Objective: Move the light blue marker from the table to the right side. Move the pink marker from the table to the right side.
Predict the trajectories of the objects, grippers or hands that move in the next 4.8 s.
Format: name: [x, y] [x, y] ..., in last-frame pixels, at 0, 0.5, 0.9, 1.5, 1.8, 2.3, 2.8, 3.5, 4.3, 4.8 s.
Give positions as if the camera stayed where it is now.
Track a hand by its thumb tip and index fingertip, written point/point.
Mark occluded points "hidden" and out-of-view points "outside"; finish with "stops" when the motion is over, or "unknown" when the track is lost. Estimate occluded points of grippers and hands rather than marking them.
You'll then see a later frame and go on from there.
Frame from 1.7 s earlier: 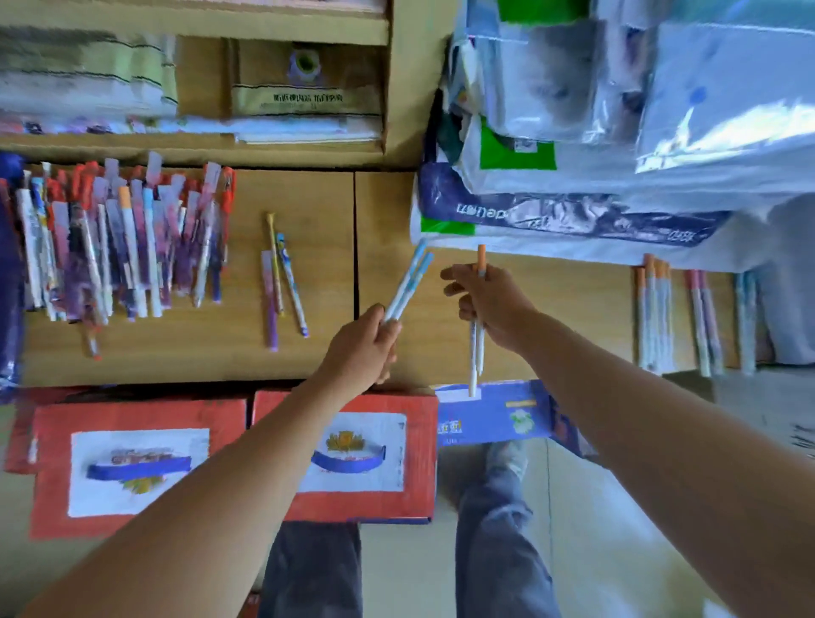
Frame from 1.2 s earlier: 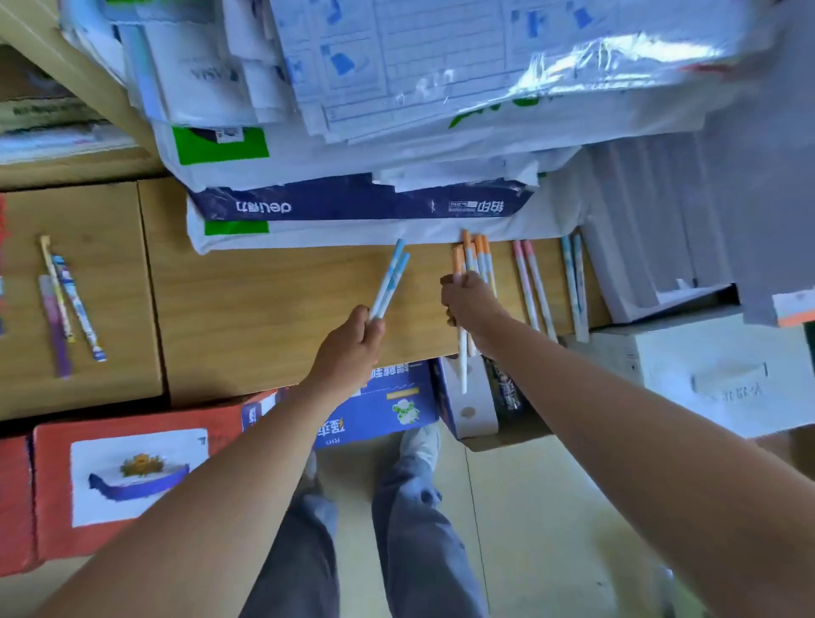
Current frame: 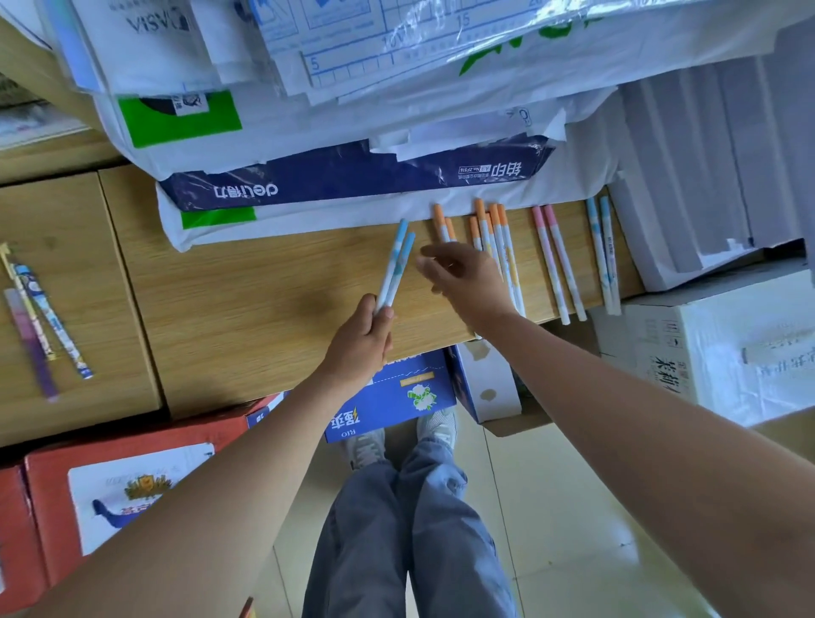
pair of light blue markers: [392, 274] [548, 268] [605, 254] [598, 250] [596, 254] stops
left hand: [390, 304]/[389, 319] [482, 302]/[473, 294] [503, 302]/[487, 250] [500, 290]/[480, 239] [493, 296]/[474, 251] [346, 327]/[346, 301] [22, 435]/[17, 398] outside outside outside
right hand: [417, 261]/[420, 256] [547, 259]/[539, 271] [598, 243]/[609, 252] [596, 251]/[599, 245] [587, 250]/[590, 249] [406, 282]/[399, 280] [87, 400]/[79, 351] outside outside outside

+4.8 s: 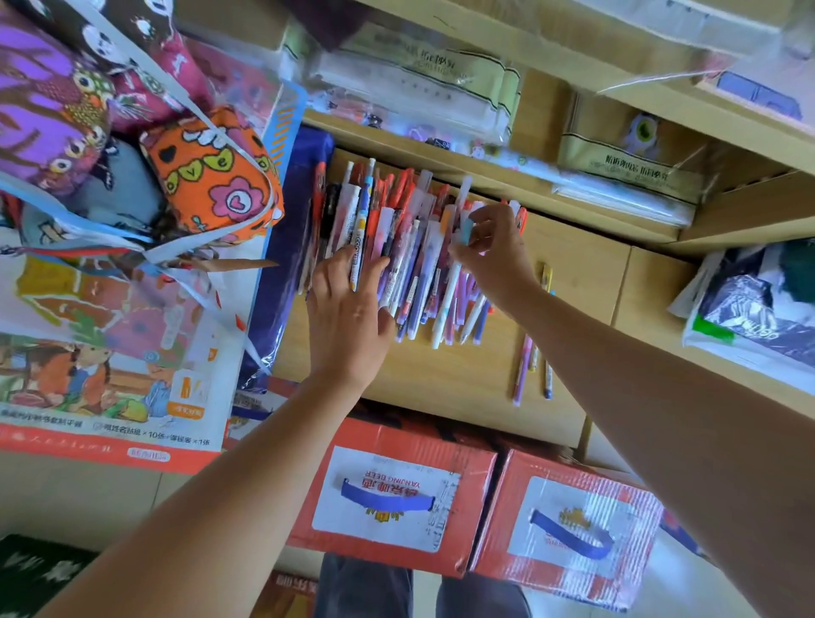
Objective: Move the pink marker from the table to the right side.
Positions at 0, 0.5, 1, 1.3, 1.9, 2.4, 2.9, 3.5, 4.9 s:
light blue marker: [451, 283] [492, 316] [478, 257] [492, 264] [572, 349] [745, 461] outside outside outside
orange-capped marker: [429, 268] [429, 268] [429, 268] [435, 281] [524, 318] [693, 417] outside outside outside
left hand: [376, 310]/[378, 260] [397, 299]/[404, 276] [413, 289]/[416, 248] [412, 292]/[413, 249] [516, 342]/[506, 344] [690, 430]/[668, 432] outside outside outside
right hand: [452, 246]/[469, 221] [501, 262]/[491, 268] [440, 234]/[454, 198] [453, 227]/[462, 217] [549, 285]/[550, 288] [753, 432]/[747, 437] outside outside outside

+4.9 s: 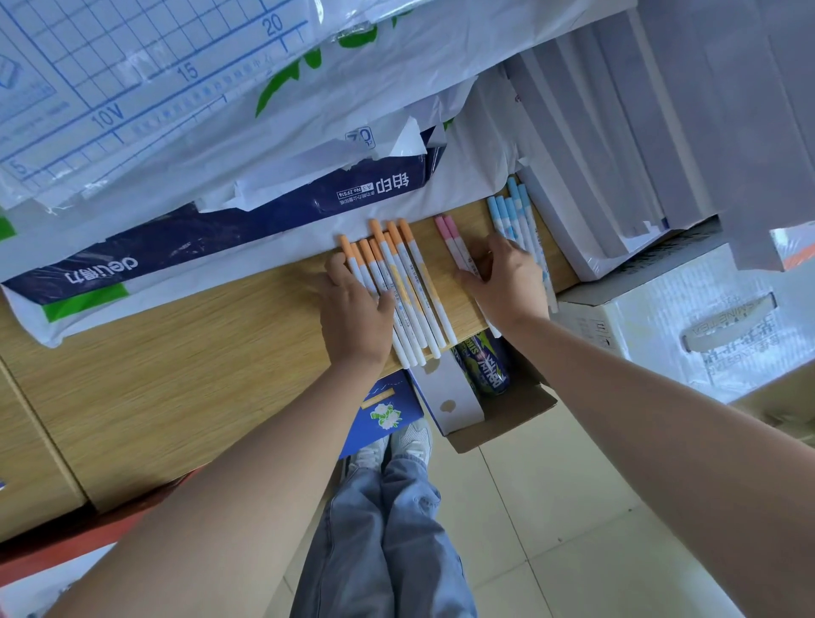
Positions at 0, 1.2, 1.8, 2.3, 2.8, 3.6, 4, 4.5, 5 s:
pair of orange-capped markers: [376, 301] [398, 310] stops
orange-capped marker: [390, 299] [409, 308] [409, 308] hidden hidden hidden hidden hidden hidden
left hand: [386, 289]/[346, 256] [364, 313]/[356, 304] [44, 466]/[60, 459] outside outside outside outside outside outside
right hand: [460, 272]/[483, 260] [430, 281]/[433, 278] [120, 440]/[118, 428] outside outside outside outside outside outside

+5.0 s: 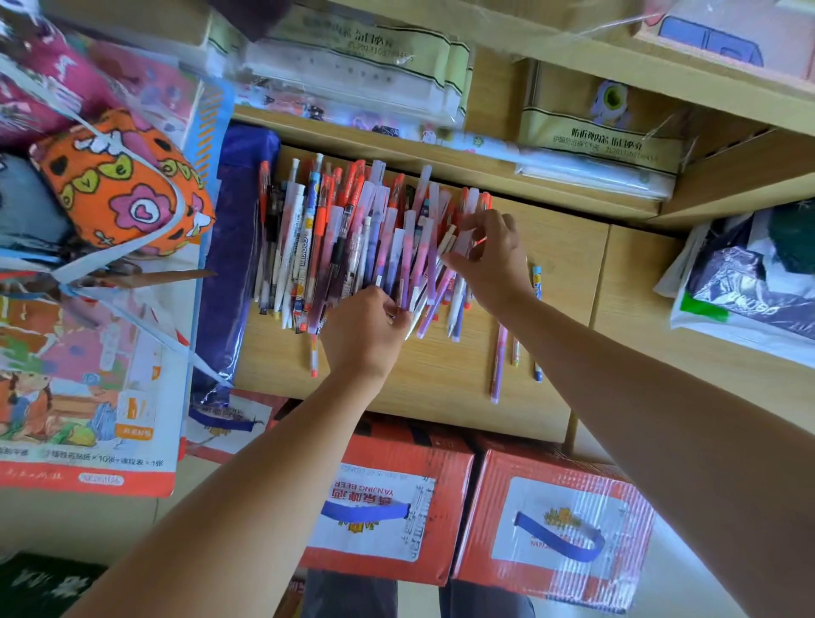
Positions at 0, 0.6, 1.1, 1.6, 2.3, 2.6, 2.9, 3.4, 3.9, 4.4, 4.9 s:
bunch of pink pens with frosted caps: [406, 261] [409, 265] [416, 266] [394, 269] [393, 265] [394, 263] [389, 261] [396, 262] [530, 319] [652, 396] [663, 428]
pair of pink pens with frosted caps: [444, 280] [460, 285] [474, 289] [465, 267] [476, 257] [485, 252] [471, 258] [470, 268] [597, 328] [690, 426] [696, 452]
red gel pen: [478, 247] [478, 247] [478, 247] [490, 248] [499, 254] [505, 254] [510, 254] [513, 262] stops
white gel pen: [458, 287] [458, 287] [467, 288] [475, 290] [476, 290] [477, 288] [482, 290] [489, 288] stops
left hand: [410, 305]/[396, 310] [395, 299]/[390, 317] [418, 300]/[398, 322] [400, 302]/[397, 327] [394, 300]/[395, 313] [399, 298]/[398, 314] [393, 298]/[392, 314] [396, 301]/[396, 313] [526, 336]/[526, 341] [642, 418]/[639, 421] [656, 445]/[653, 459]
right hand: [445, 253]/[463, 224] [473, 243]/[470, 247] [492, 237]/[479, 250] [451, 248]/[485, 222] [473, 244]/[469, 269] [483, 225]/[487, 242] [465, 241]/[479, 249] [470, 243]/[468, 266] [583, 311]/[586, 330] [666, 390]/[673, 401] [658, 409]/[654, 418]

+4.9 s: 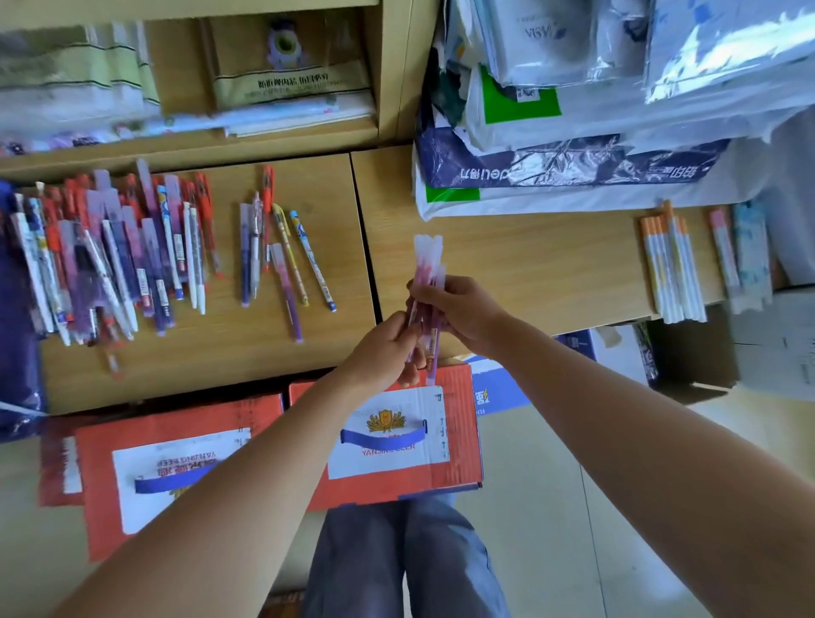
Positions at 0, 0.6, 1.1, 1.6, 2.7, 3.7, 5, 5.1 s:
bunch of pink pens with frosted caps: [424, 306] [471, 308] [525, 286] [518, 283] [566, 257] [559, 266] [589, 264] [589, 264]
pair of pink pens with frosted caps: [434, 312] [482, 314] [536, 292] [524, 283] [569, 259] [562, 269] [603, 281] [605, 282]
left hand: [418, 322]/[425, 336] [434, 254]/[419, 243] [535, 254]/[499, 265] [519, 262]/[516, 264] [514, 264]/[508, 256] [554, 248]/[534, 232] [591, 266]/[577, 229] [592, 264]/[579, 226]
right hand: [411, 291]/[412, 300] [450, 302]/[454, 315] [515, 302]/[519, 301] [522, 302]/[529, 292] [558, 266]/[570, 280] [557, 279]/[571, 279] [613, 275]/[629, 273] [609, 278]/[622, 279]

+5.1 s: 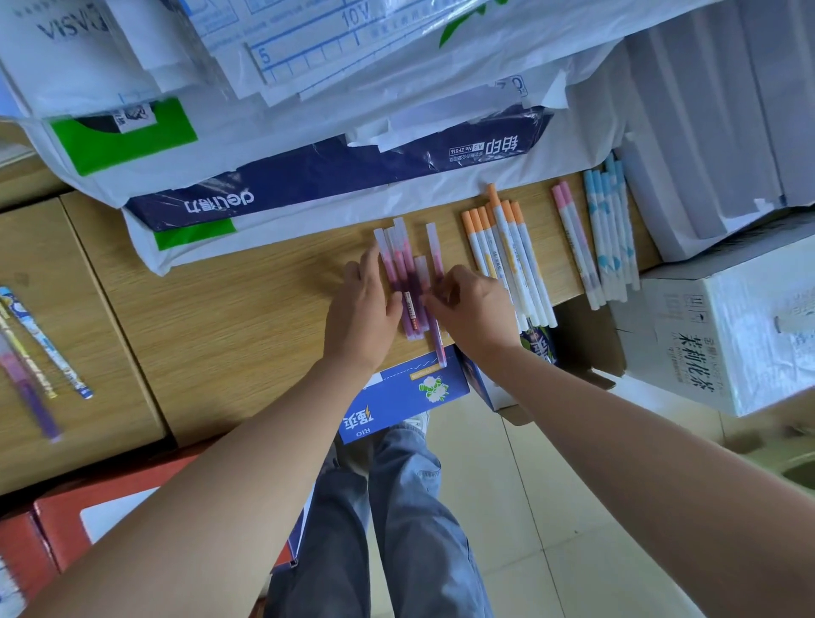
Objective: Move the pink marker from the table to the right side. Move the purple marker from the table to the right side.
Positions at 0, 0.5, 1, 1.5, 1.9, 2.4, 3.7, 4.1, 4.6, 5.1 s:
bunch of pink pens with frosted caps: [406, 280] [404, 280] [426, 280] [415, 285] stops
pair of pink pens with frosted caps: [433, 296] [439, 286] [443, 275] [435, 277] stops
purple pen with frosted cap: [25, 386] [25, 386] [25, 386] [25, 386] [25, 386] [25, 386] [25, 386] [34, 400] [39, 360] [21, 358]
blue patterned pen: [46, 342] [46, 342] [46, 342] [46, 342] [46, 342] [46, 342] [46, 342] [46, 342] [42, 322] [12, 350]
yellow pen: [20, 349] [20, 349] [20, 349] [20, 349] [20, 349] [20, 349] [20, 349] [20, 349] [32, 350] [4, 373]
left hand: [396, 287]/[374, 240] [396, 285]/[371, 228] [420, 288]/[398, 225] [383, 287]/[372, 244] [191, 339]/[205, 321] outside outside outside outside outside
right hand: [427, 297]/[445, 295] [429, 273]/[447, 272] [436, 272]/[456, 259] [414, 259]/[422, 253] [228, 315]/[234, 311] [58, 377]/[60, 342] outside [17, 382]/[30, 363] [23, 359]/[33, 345] [1, 357]/[15, 369]

